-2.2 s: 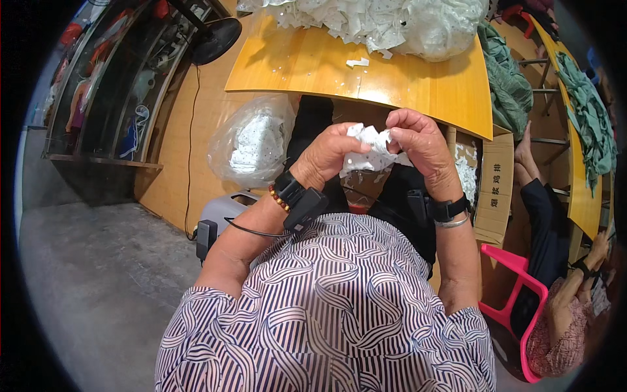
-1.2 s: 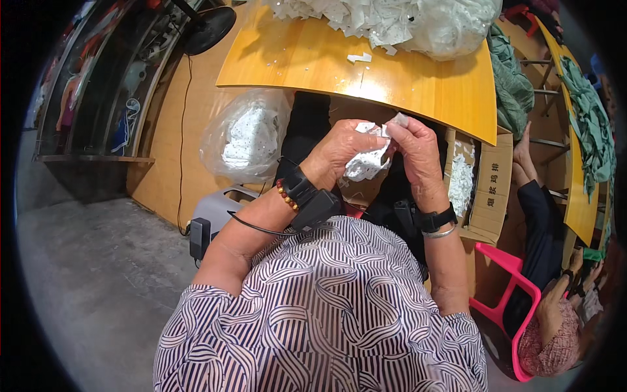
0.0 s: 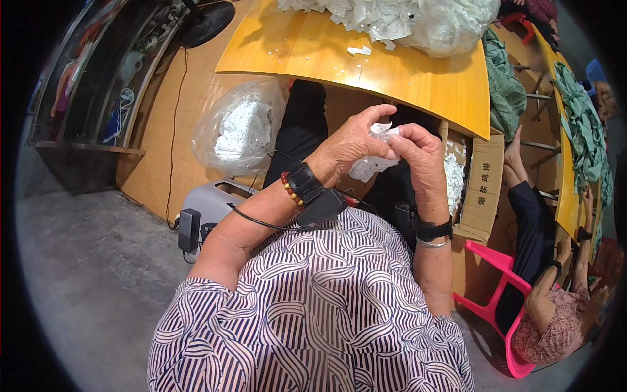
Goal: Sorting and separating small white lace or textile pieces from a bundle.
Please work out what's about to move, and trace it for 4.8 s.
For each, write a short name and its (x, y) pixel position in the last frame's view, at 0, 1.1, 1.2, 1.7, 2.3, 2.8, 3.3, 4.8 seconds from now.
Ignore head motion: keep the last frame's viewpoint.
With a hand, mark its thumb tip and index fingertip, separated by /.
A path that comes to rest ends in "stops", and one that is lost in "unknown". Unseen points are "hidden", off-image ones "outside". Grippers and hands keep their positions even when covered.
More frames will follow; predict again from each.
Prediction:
white dotted fabric piece: (372, 159) (366, 159) (369, 160) (370, 169) (379, 169) (363, 165) (367, 147) (403, 122)
left hand: (396, 155)/(397, 112) (383, 143)/(384, 140) (384, 144)/(385, 142) (382, 156)/(383, 153) (388, 155)/(399, 150) (377, 152)/(379, 150) (366, 113)/(371, 112) (362, 117)/(368, 94)
right hand: (395, 138)/(391, 133) (387, 131)/(388, 132) (388, 132)/(391, 134) (400, 133)/(398, 139) (404, 134)/(407, 138) (384, 140)/(386, 141) (444, 147)/(448, 148) (434, 108)/(429, 102)

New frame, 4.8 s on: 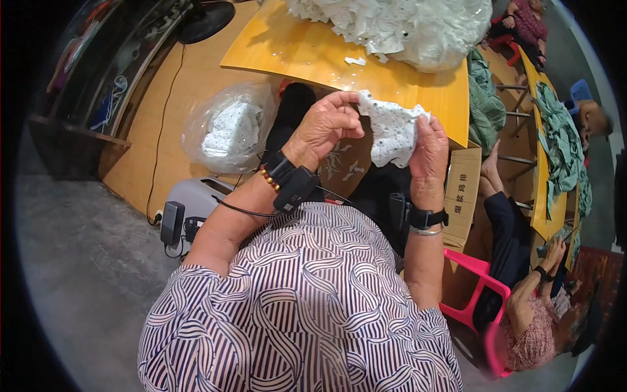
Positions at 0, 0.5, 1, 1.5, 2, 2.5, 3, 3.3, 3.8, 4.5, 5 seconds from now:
white dotted fabric piece: (392, 128) (386, 142) (354, 135) (352, 156) (349, 164) (342, 135) (359, 121) (357, 122) (366, 149) (366, 131) (367, 140)
left hand: (356, 121)/(362, 101) (350, 118)/(369, 136) (354, 115)/(361, 105) (365, 147)/(374, 146) (373, 153)/(377, 152) (345, 106)/(354, 107) (345, 80)/(359, 81) (328, 84)/(341, 83) (342, 119)/(345, 83) (373, 115)/(378, 112) (369, 126)/(371, 123)
right hand: (421, 118)/(417, 113) (417, 121)/(406, 110) (379, 152)/(373, 145) (384, 126)/(379, 128) (381, 128)/(377, 131) (440, 153)/(441, 154) (384, 131)/(363, 129) (388, 134)/(379, 125) (354, 134)/(345, 130) (415, 109)/(386, 111) (389, 120)/(384, 119)

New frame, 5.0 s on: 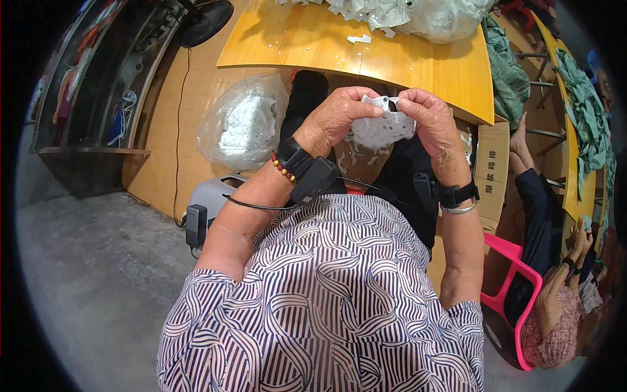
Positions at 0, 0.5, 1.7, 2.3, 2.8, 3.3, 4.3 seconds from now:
white dotted fabric piece: (381, 124) (364, 140) (233, 123) hidden hidden hidden hidden
white dotted fabric piece: hidden hidden hidden (389, 21) (381, 22) (380, 66) (371, 85)
left hand: (381, 110)/(384, 106) (385, 106)/(390, 114) (226, 118)/(232, 118) (234, 125)/(239, 123) (276, 102)/(286, 94) (358, 93)/(373, 96) (346, 78)/(345, 74)
right hand: (403, 101)/(398, 100) (396, 105)/(388, 100) (486, 130)/(492, 123) (402, 35)/(401, 31) (389, 40)/(386, 36) (420, 82)/(416, 76) (371, 104)/(372, 99)

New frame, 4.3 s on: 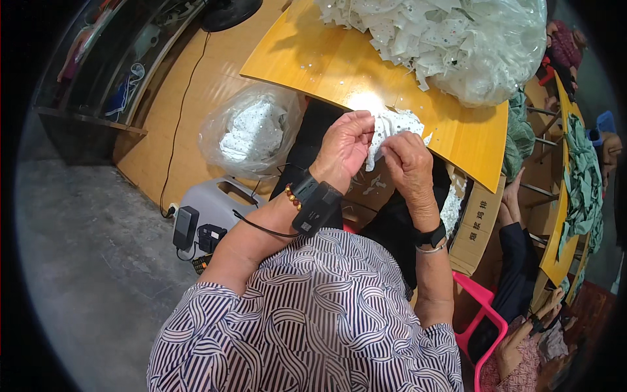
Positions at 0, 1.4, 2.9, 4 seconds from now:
white dotted fabric piece: (392, 130) (380, 157) (386, 176) (388, 179)
left hand: (369, 118)/(368, 113) (383, 143)/(398, 112) (394, 158)/(406, 135) (398, 149)/(402, 151)
right hand: (387, 150)/(389, 146) (487, 193)/(496, 190) (411, 152)/(405, 152) (460, 192)/(467, 190)

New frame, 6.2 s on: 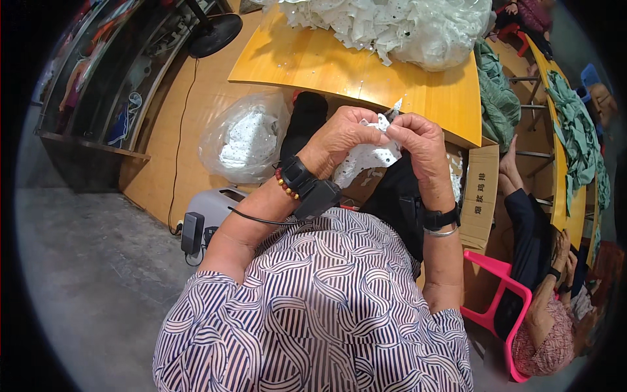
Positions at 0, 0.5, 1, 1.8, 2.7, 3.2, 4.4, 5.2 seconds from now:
white dotted fabric piece: (368, 154) (369, 163) (370, 141) (391, 132) (362, 132) (360, 121) hidden hidden
left hand: (385, 140)/(386, 135) (388, 145)/(390, 143) (371, 104)/(381, 101) (370, 133)/(377, 109) (354, 98)/(362, 98) (334, 92)/(349, 92) (238, 140)/(241, 139) (345, 100)/(354, 94)
right hand: (395, 126)/(393, 128) (391, 121)/(394, 126) (472, 159)/(479, 160) (408, 108)/(400, 105) (397, 108)/(380, 112) (389, 116)/(380, 115) outside (398, 13)/(399, 8)

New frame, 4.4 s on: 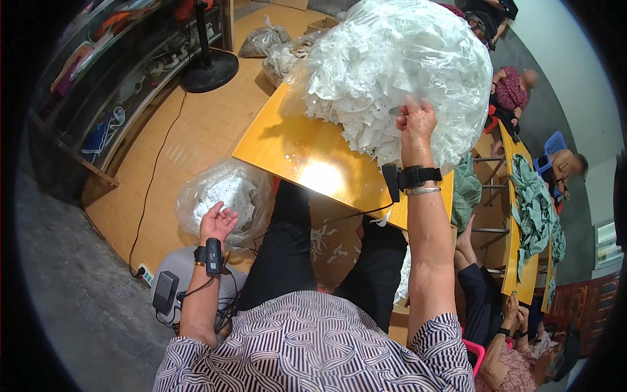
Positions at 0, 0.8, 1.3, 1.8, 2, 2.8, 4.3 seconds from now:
white dotted fabric piece: hidden hidden (397, 131) (372, 186) (369, 193) (350, 192) (344, 234)
left hand: (219, 204)/(221, 204) (341, 204)/(348, 197) (337, 206)/(344, 201) (351, 180)/(355, 183) (368, 165)/(371, 167) (355, 164)/(357, 164) (354, 204)/(360, 201)
right hand: (407, 97)/(410, 96) (398, 118)/(400, 112) (395, 150)/(394, 148) (372, 209)/(370, 206) (361, 217)/(361, 213) (354, 144)/(352, 155) (384, 195)/(377, 192)

